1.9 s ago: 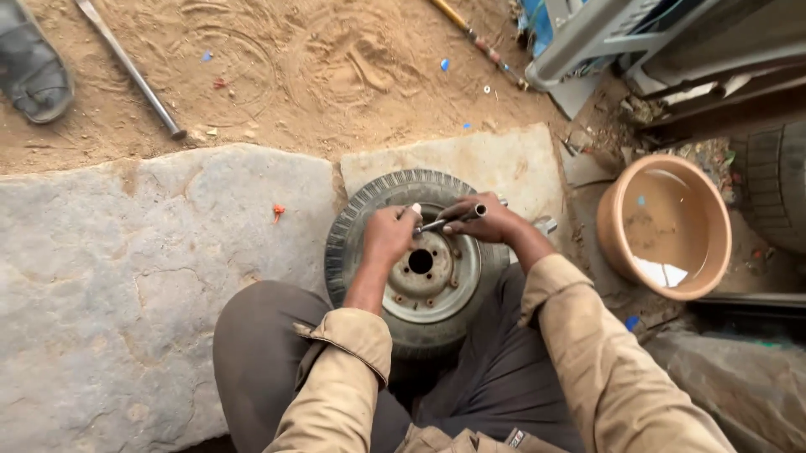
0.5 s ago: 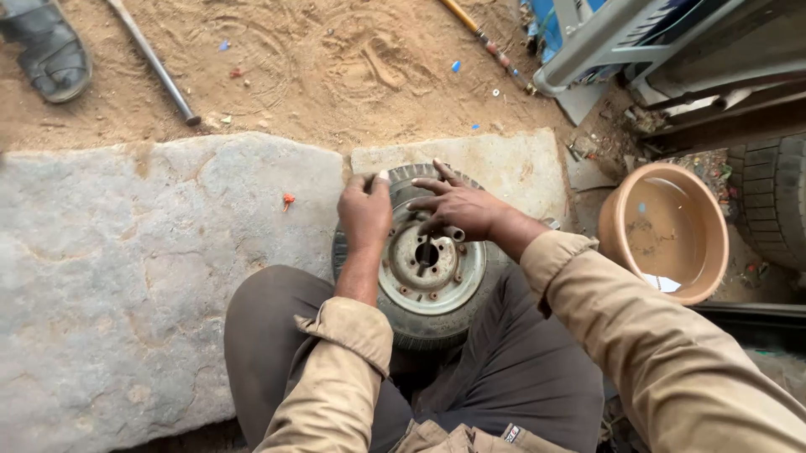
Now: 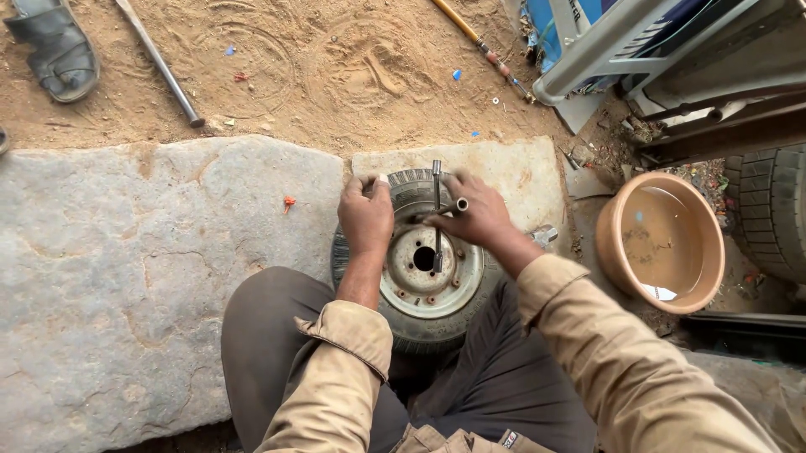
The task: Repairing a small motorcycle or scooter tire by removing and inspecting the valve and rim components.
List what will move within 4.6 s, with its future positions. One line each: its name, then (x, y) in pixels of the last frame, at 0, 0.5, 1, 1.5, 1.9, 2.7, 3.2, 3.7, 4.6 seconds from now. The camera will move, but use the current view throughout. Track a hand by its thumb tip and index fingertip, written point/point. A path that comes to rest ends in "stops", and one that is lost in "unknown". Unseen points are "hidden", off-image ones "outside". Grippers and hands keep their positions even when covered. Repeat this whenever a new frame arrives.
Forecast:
metal cross socket wrench: (438, 214) (429, 208) (445, 212) (439, 210) (440, 213) (429, 222) (427, 239) (430, 218) (442, 220)
left hand: (381, 178)/(377, 180) (359, 173)/(355, 184) (361, 173)/(366, 198) (380, 181)/(379, 204) (425, 213)/(456, 238) (384, 159)/(384, 164) (469, 157)/(457, 154) (417, 224)/(408, 230) (426, 220)/(468, 237)
right hand: (426, 221)/(444, 178) (428, 213)/(438, 228) (430, 215)/(441, 216) (429, 218)/(439, 222) (439, 222)/(415, 187) (423, 228)/(458, 226) (411, 243)/(411, 264) (436, 226)/(433, 179) (443, 228)/(399, 183)

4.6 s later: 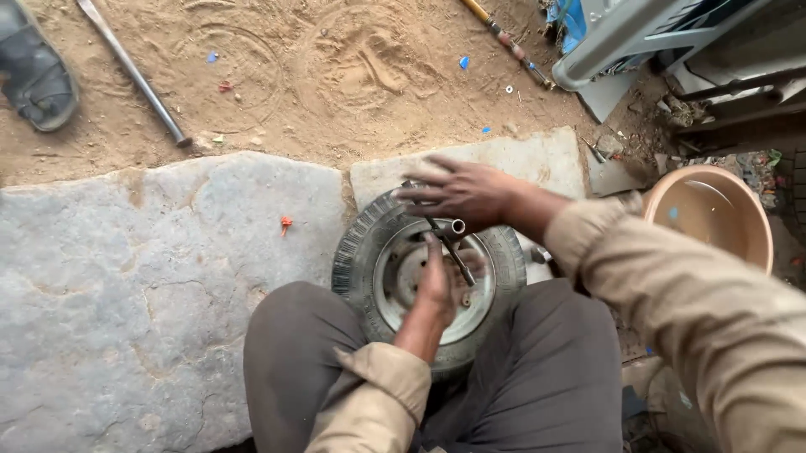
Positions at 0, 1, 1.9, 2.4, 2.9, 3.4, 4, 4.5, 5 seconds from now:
metal cross socket wrench: (443, 238) (434, 251) (425, 241) (430, 226) (408, 259) (395, 260) (402, 241) (408, 240) (404, 246)
left hand: (426, 236)/(472, 254) (408, 239)/(401, 253) (389, 202)/(380, 212) (350, 202)/(350, 209) (342, 219)/(339, 227) (345, 225)/(334, 222) (305, 209)/(310, 218) (316, 210)/(321, 225) (327, 206)/(324, 220)
right hand: (442, 249)/(394, 199) (428, 268)/(441, 241) (417, 251)/(443, 236) (424, 225)/(427, 221) (396, 274)/(394, 269) (387, 260)/(401, 253) (391, 254)/(420, 256) (398, 260)/(408, 239) (406, 256)/(404, 202)

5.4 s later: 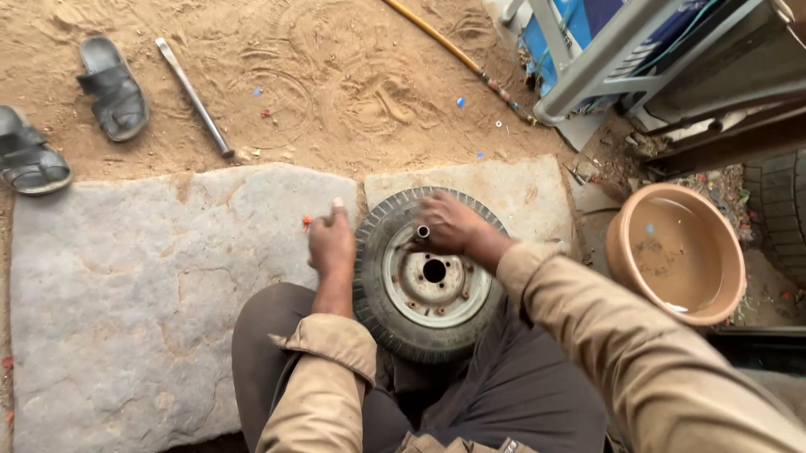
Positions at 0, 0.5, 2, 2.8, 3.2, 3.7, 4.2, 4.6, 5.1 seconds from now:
metal cross socket wrench: (417, 237) (410, 229) (418, 250) (419, 251) (429, 254) (432, 264) (428, 270) (426, 265) (433, 280)
left hand: (339, 201)/(338, 221) (371, 213)/(361, 229) (376, 225)/(371, 232) (416, 260)/(412, 267) (405, 179)/(399, 181) (411, 261)/(456, 270) (416, 255)/(420, 300) (390, 235)/(384, 252) (466, 188)/(453, 193)
right hand: (407, 255)/(434, 237) (396, 252)/(406, 215) (407, 250)/(416, 247) (426, 238)/(423, 229) (426, 277)/(450, 278) (430, 257)/(397, 255) (434, 258)/(429, 248) (422, 272)/(435, 271) (406, 299)/(407, 313)

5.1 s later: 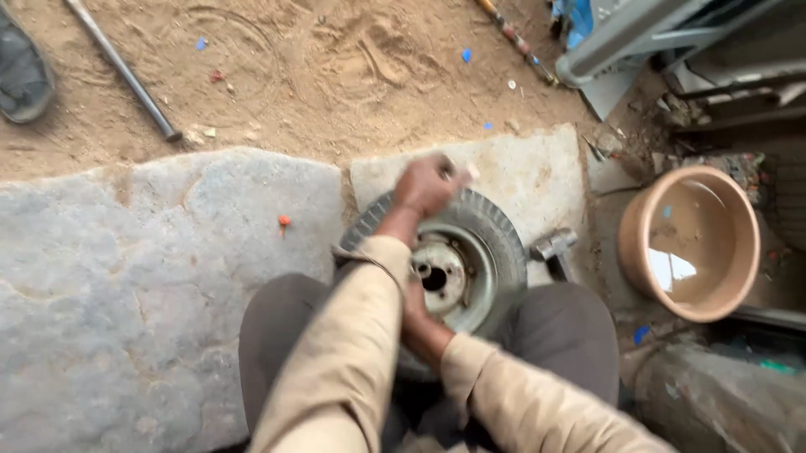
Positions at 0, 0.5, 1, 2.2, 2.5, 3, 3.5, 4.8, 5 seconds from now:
small scooter wheel with black tire and grey rim: (432, 279) (432, 279) (432, 279) (432, 279) (425, 275) (428, 270) (400, 272) (404, 229) (410, 226)
metal cross socket wrench: (418, 267) (406, 246) (405, 253) (483, 228) (604, 249) (584, 247) (563, 270) (604, 255) (563, 248)
left hand: (466, 166)/(449, 168) (387, 254)/(386, 262) (350, 244)/(355, 248) (405, 197)/(386, 184) (430, 259)/(487, 198) (427, 265)/(492, 192) (396, 256)/(388, 159) (416, 207)/(417, 203) (418, 203)/(413, 199)
right hand: (387, 281)/(388, 293) (413, 239)/(404, 221) (424, 244)/(423, 233) (482, 233)/(481, 217) (597, 238)/(594, 227) (582, 237)/(574, 228) (559, 250)/(548, 267) (601, 243)/(597, 236) (557, 237)/(556, 229)

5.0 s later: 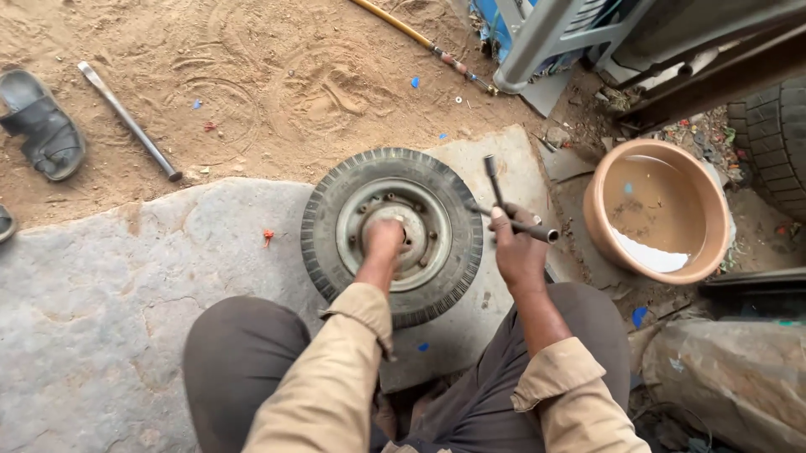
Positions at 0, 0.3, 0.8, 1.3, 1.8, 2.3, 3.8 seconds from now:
small scooter wheel with black tire and grey rim: (392, 237) (392, 236) (389, 238) (365, 234) stops
metal cross socket wrench: (509, 219) (466, 207) (403, 187) (387, 182) (397, 181) (394, 184) (395, 198)
left hand: (396, 218)/(394, 217) (358, 236)/(294, 201) (356, 233)/(294, 210) (377, 161)/(378, 158) (409, 166)/(400, 168) (395, 172)/(399, 166) (398, 176)/(395, 178)
right hand: (498, 209)/(501, 206) (456, 201)/(461, 194) (393, 192)/(398, 182) (393, 215)/(399, 226) (398, 181)/(395, 188) (390, 213)/(393, 207) (376, 235)/(376, 222)

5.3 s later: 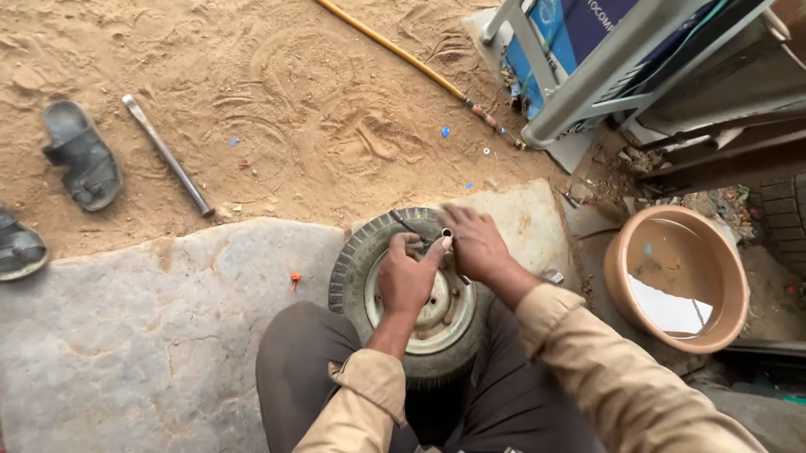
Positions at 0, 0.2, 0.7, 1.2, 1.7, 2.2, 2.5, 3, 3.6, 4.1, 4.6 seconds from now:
metal cross socket wrench: (437, 247) (434, 257) (424, 252) (434, 252) (437, 259) (428, 265) (436, 285) (431, 253) (433, 261) (427, 250) (416, 258)
left hand: (448, 244)/(417, 243) (442, 247)/(416, 244) (388, 252)/(379, 259) (363, 242)/(354, 253) (382, 246)/(370, 255) (383, 233)/(382, 243) (464, 207)/(455, 202) (419, 208)/(417, 211) (389, 247)/(387, 250) (406, 231)/(398, 235) (393, 256)/(383, 263)
right hand: (448, 255)/(445, 216) (445, 296)/(445, 286) (428, 275)/(440, 295) (425, 254)/(440, 274) (428, 274)/(450, 246) (420, 282)/(443, 275) (406, 321)/(414, 321) (427, 282)/(448, 261) (440, 261)/(450, 244) (423, 259)/(422, 248) (409, 271)/(408, 261)

